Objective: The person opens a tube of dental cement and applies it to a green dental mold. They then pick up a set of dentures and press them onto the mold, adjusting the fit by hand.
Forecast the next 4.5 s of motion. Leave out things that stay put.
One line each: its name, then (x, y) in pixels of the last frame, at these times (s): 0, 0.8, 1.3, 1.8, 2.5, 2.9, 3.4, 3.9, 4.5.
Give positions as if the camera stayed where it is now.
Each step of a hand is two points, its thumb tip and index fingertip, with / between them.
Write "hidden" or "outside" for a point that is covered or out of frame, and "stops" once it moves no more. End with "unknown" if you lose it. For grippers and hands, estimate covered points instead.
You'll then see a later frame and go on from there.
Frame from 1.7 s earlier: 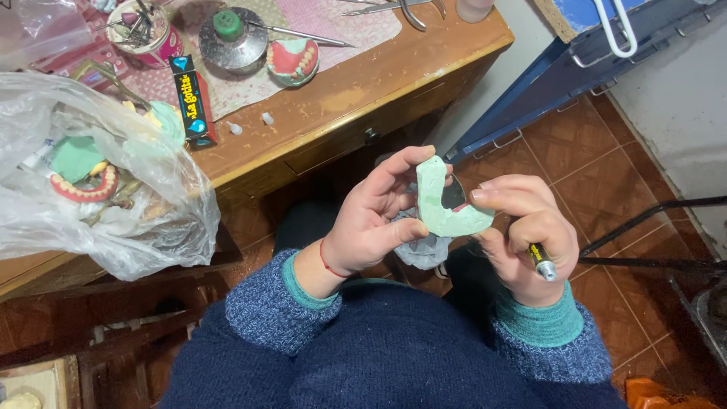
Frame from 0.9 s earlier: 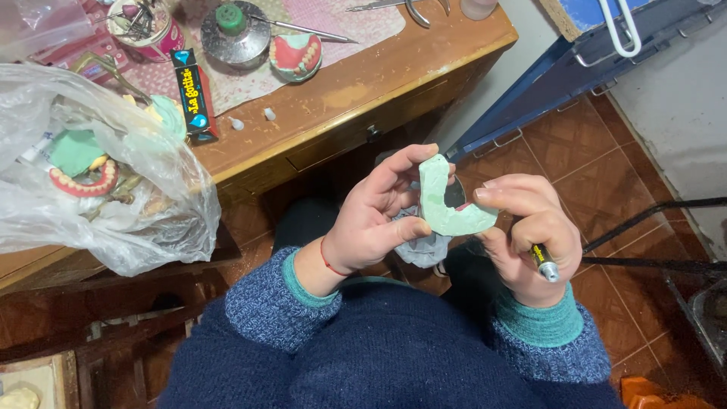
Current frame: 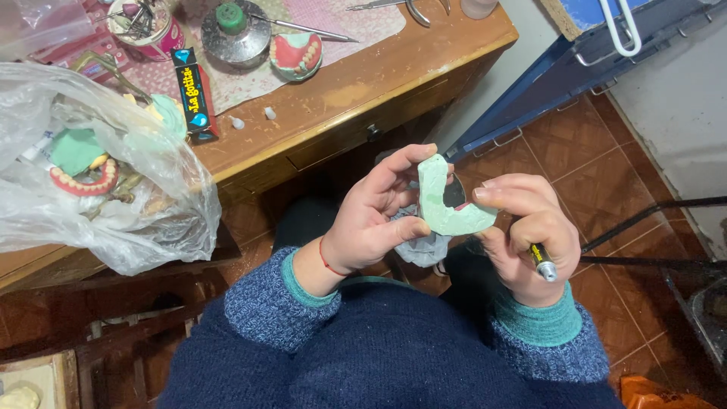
green horseshoe-shaped dental mold: (444, 216) (445, 215) (444, 214) (444, 213) (448, 216) (451, 220) (450, 216) (458, 217) (459, 218)
small black and yellow glue tube: (542, 260) (541, 259) (540, 259) (541, 255) (546, 257) (551, 259) (556, 252) (550, 260) (550, 261)
left hand: (427, 230)/(431, 149) (427, 230)/(430, 150) (427, 228)/(430, 148) (428, 226)/(429, 148) (432, 230)/(429, 155) (436, 238)/(427, 162) (436, 236)/(422, 160) (446, 238)/(434, 166) (446, 238)/(440, 164)

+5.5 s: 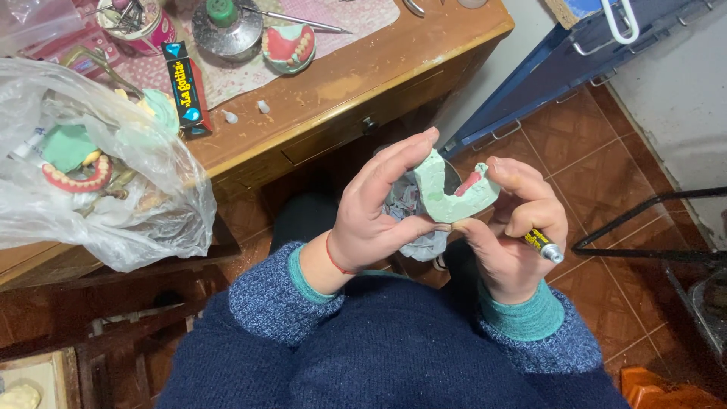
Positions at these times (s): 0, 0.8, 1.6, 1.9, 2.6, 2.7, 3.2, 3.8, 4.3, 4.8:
green horseshoe-shaped dental mold: (449, 208) (445, 204) (436, 180) (426, 161) (412, 152) (412, 159) (416, 216) (331, 282) (339, 293) (321, 273)
small black and yellow glue tube: (542, 243) (537, 241) (546, 223) (542, 207) (536, 187) (539, 185) (553, 181) (549, 183) (541, 189) (498, 159)
left hand: (447, 224)/(428, 145) (442, 222)/(424, 143) (434, 203)/(416, 132) (425, 188)/(406, 109) (414, 181)/(385, 96) (414, 186)/(380, 103) (417, 243)/(380, 138) (300, 290)/(370, 199) (314, 299)/(377, 206) (296, 291)/(349, 207)
right hand: (460, 228)/(508, 225) (455, 224)/(505, 221) (476, 204)/(513, 211) (484, 193)/(513, 196) (495, 176)/(514, 185) (497, 174)/(518, 178) (520, 172)/(526, 177) (513, 173)/(518, 189) (507, 184)/(514, 189) (505, 166)/(486, 166)

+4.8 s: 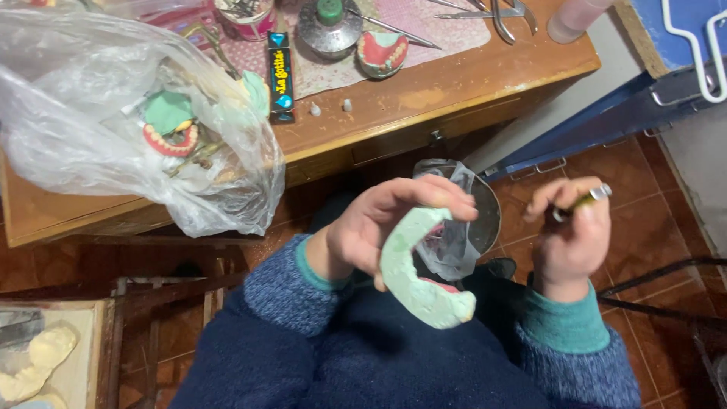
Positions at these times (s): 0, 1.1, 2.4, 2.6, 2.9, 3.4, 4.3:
green horseshoe-shaped dental mold: (407, 278) (395, 211) (455, 198) (468, 203) (498, 203) (525, 218) (559, 289)
small black and yellow glue tube: (585, 199) (483, 9) (470, 24) stops
left hand: (379, 292)/(444, 219) (383, 240)/(389, 143) (450, 218)/(443, 137) (462, 220)/(459, 141) (489, 227)/(493, 146) (511, 246)/(519, 164) (542, 325)/(552, 205)
right hand: (587, 207)/(563, 203) (480, 40)/(486, 33) (466, 228)/(496, 180) (476, 219)/(510, 183) (503, 221)/(533, 193) (533, 240)/(593, 204) (564, 307)/(725, 314)

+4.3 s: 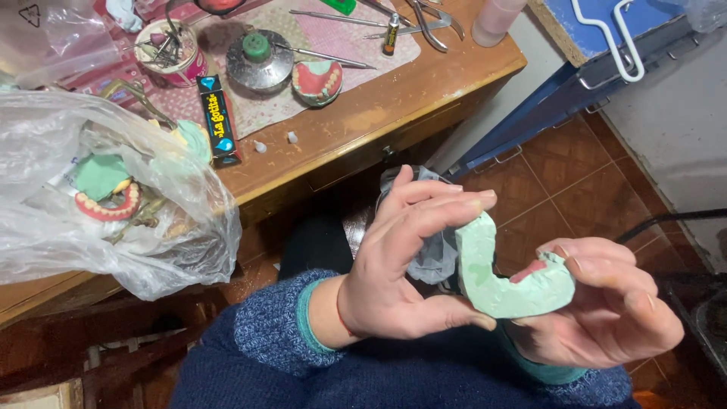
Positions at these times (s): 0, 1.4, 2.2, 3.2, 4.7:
green horseshoe-shaped dental mold: (495, 293) (501, 295) (500, 295) (498, 292) (355, 147)
left hand: (485, 331)/(467, 216) (492, 332)/(473, 217) (491, 331)/(478, 211) (488, 326)/(469, 216) (363, 164)/(316, 118)
right hand: (508, 307)/(641, 293) (515, 307)/(641, 290) (514, 313)/(637, 286) (508, 304)/(630, 283) (372, 152)/(385, 117)

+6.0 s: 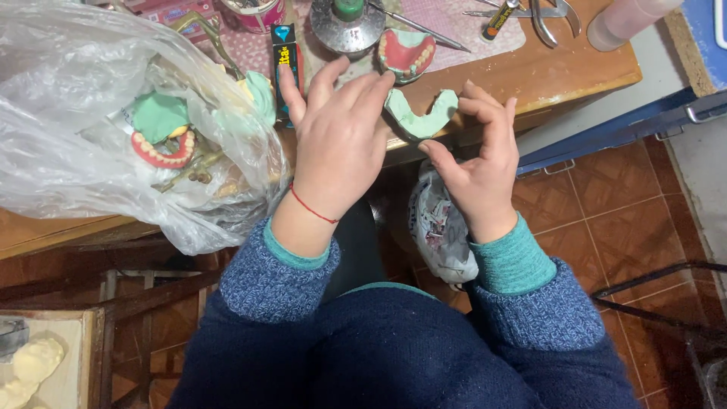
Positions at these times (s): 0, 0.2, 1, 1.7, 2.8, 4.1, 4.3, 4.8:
green horseshoe-shaped dental mold: (421, 124) (425, 122) (446, 114) (445, 113) (445, 116) (446, 113) stops
left hand: (378, 119)/(390, 76) (383, 111)/(402, 83) (414, 124)/(414, 115) (410, 122)/(419, 121) (414, 131)/(422, 123) (415, 126)/(419, 120) (418, 134)/(415, 102) (334, 117)/(336, 94)
right hand: (423, 142)/(464, 107) (428, 138)/(461, 109) (452, 130)/(456, 121) (450, 127)/(453, 118) (441, 133)/(453, 126) (441, 130)/(458, 123) (445, 127)/(481, 110) (490, 33)/(508, 22)

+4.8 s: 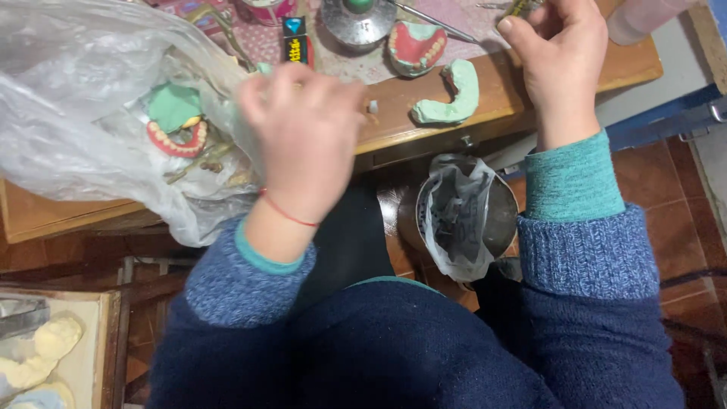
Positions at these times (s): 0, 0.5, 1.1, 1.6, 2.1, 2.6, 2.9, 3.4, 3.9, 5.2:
small black and yellow glue tube: (517, 11) (559, 111) (588, 269) (591, 278) (569, 266) (608, 296) (606, 287) (581, 277) (578, 289) (527, 270)
translucent pointed glue nozzle: hidden hidden (350, 125) (426, 173) (500, 220) (572, 265) (568, 258) (556, 252) (575, 283) (514, 247)
left hand: (354, 113)/(357, 91) (430, 124)/(427, 116) (493, 188)/(476, 186) (349, 106)/(343, 86) (474, 188)/(476, 177) (565, 258)/(560, 252) (570, 252)/(550, 248) (562, 270)/(574, 224) (576, 295)/(567, 272) (483, 203)/(498, 195)
right hand: (512, 33)/(530, 21) (538, 112)/(538, 107) (556, 255)/(559, 240) (573, 267)/(570, 248) (547, 259)/(559, 240) (573, 270)/(605, 285) (570, 266)/(599, 273) (562, 271)/(574, 257) (540, 269)/(533, 258) (535, 263)/(518, 254)

